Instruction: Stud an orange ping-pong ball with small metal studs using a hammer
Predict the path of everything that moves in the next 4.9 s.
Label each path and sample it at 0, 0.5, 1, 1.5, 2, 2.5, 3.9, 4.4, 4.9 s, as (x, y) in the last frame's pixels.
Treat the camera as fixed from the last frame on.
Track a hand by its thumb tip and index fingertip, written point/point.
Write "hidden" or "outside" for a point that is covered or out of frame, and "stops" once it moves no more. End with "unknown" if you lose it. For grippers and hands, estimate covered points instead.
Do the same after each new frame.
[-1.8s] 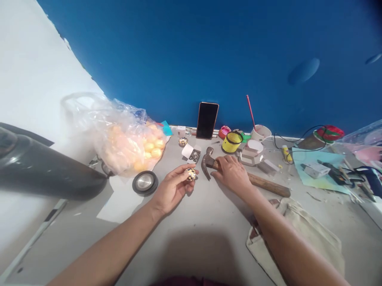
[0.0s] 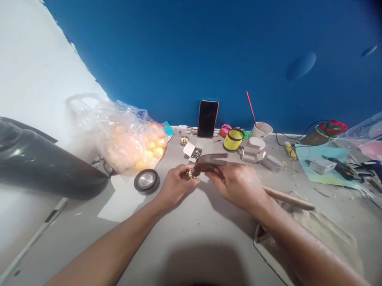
wooden-handled claw hammer: (240, 179) (243, 171) (249, 172) (248, 172) (250, 173) stops
small metal stud: hidden hidden hidden hidden hidden hidden (191, 147) (196, 164) (204, 172)
left hand: (199, 180)/(199, 172) (200, 180)/(197, 176) (198, 176)/(198, 162) (196, 172)/(197, 163) (196, 171)/(195, 166) (197, 170)/(196, 165) (198, 174)/(196, 163) (200, 176)/(196, 164) (200, 177)/(198, 165)
right hand: (212, 170)/(216, 170) (212, 168)/(215, 166) (221, 161)/(222, 159) (220, 163)/(220, 162) (201, 147)/(200, 150) (200, 149)/(199, 150) (196, 148)/(191, 149) (196, 165)/(198, 164) (205, 175)/(205, 173)

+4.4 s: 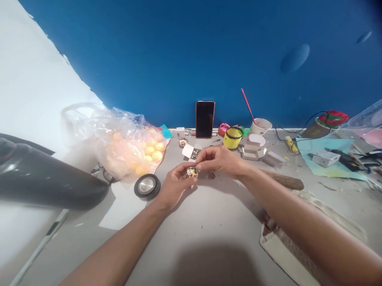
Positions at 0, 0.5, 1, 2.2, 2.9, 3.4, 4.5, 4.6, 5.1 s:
wooden-handled claw hammer: (253, 172) (253, 172) (253, 172) (253, 172) (253, 172) (250, 170) (241, 170) stops
small metal stud: (196, 166) (204, 174) (201, 175) (201, 177) (202, 172) hidden hidden hidden hidden
left hand: (200, 178)/(196, 166) (200, 179)/(198, 166) (201, 180)/(199, 169) (201, 182)/(198, 174) (204, 184)/(198, 173) (192, 171)/(195, 167) (203, 181)/(198, 172) stops
right hand: (195, 167)/(198, 166) (205, 177)/(205, 175) (201, 177)/(203, 175) (201, 179)/(203, 180) (202, 171)/(208, 176) (221, 163)/(224, 162) (215, 170)/(214, 164) stops

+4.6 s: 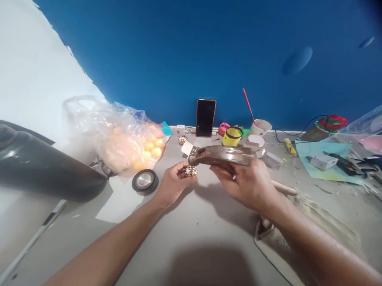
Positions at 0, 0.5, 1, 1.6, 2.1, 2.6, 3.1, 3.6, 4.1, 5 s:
wooden-handled claw hammer: (239, 168) (240, 167) (247, 172) (242, 167) (241, 167) (251, 169) (254, 172) (253, 176) stops
right hand: (213, 168)/(214, 164) (214, 168)/(213, 163) (217, 165)/(221, 170) (220, 162)/(230, 172) (215, 167)/(218, 170) (224, 159)/(223, 157) (223, 165)/(221, 162) (197, 151)/(197, 150) (197, 151)/(196, 149) (203, 158)/(204, 158)

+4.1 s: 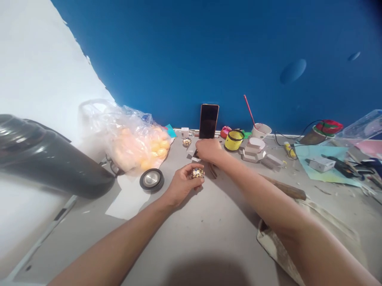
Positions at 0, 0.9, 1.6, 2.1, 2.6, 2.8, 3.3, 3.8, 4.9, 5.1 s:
studded orange ping-pong ball: (198, 173) (198, 173) (195, 183) (193, 178) (196, 170) (198, 168) (195, 170) stops
small metal stud: hidden (204, 156) (200, 172) (201, 176) (204, 170) (205, 167) (205, 170) (202, 171) stops
left hand: (205, 181)/(203, 168) (206, 181)/(204, 169) (202, 174)/(197, 175) (205, 176)/(201, 178) (204, 175)/(203, 162) (203, 172)/(202, 161) (202, 176)/(200, 162) (201, 176)/(198, 165) (199, 174)/(196, 166) (201, 175)/(196, 167)
right hand: (200, 152)/(199, 150) (206, 158)/(208, 158) (204, 172)/(201, 173) (203, 175)/(200, 178) (205, 172)/(207, 172) (206, 169)/(208, 171) (206, 170)/(207, 170) (202, 172)/(204, 173) stops

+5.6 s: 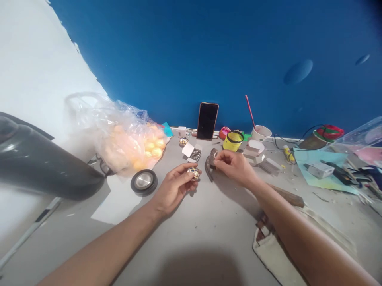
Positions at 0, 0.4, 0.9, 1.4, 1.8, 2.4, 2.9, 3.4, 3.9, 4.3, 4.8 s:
studded orange ping-pong ball: (193, 173) (188, 171) (185, 173) (186, 173) (192, 174) (194, 174) (194, 173) (193, 178) (194, 179) (194, 173) (188, 176)
wooden-handled claw hammer: (251, 180) (250, 179) (236, 180) (238, 175) (239, 172) (241, 168) (243, 166) (248, 178) (246, 174) (249, 175) (253, 179)
left hand: (197, 175)/(197, 166) (196, 175)/(195, 164) (198, 180)/(195, 170) (198, 181)/(194, 171) (200, 183)/(197, 167) (201, 183)/(193, 159) (202, 184)/(198, 169) (202, 183)/(200, 176) (205, 185)/(198, 185) (194, 173)/(199, 169) (190, 170)/(195, 169)
right hand: (214, 163)/(217, 166) (221, 168)/(225, 168) (208, 176)/(209, 173) (210, 174)/(210, 173) (216, 166)/(224, 177) (219, 164)/(230, 175) (219, 163)/(231, 175) (217, 170)/(223, 178) (217, 171)/(223, 179) (221, 162)/(228, 168) (219, 169)/(224, 164)

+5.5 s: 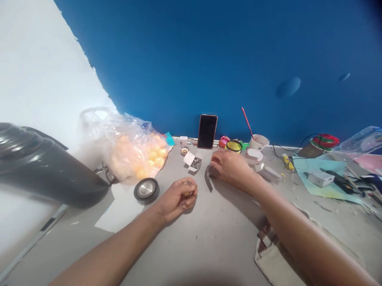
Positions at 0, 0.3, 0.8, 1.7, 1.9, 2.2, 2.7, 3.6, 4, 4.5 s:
studded orange ping-pong ball: (189, 188) (188, 190) (188, 189) (182, 184) (183, 186) (183, 185) (182, 183) (188, 189) (190, 186) (191, 177)
small metal stud: hidden hidden hidden hidden hidden (193, 158) (185, 166) (194, 177) (199, 173) (201, 168)
left hand: (196, 188)/(192, 190) (196, 188)/(192, 188) (196, 187)/(192, 187) (189, 176)/(188, 179) (190, 177)/(189, 178) (190, 177)/(192, 171) (188, 173)/(190, 172) (194, 174)/(196, 184) (188, 171)/(198, 176) (196, 181)/(195, 171)
right hand: (213, 162)/(213, 165) (195, 164)/(194, 163) (195, 163)/(195, 166) (194, 160)/(192, 162) (194, 159)/(193, 161) (195, 157)/(194, 160) (189, 164)/(189, 168) (200, 178)/(195, 182) (203, 174)/(200, 177) (202, 168)/(202, 169)

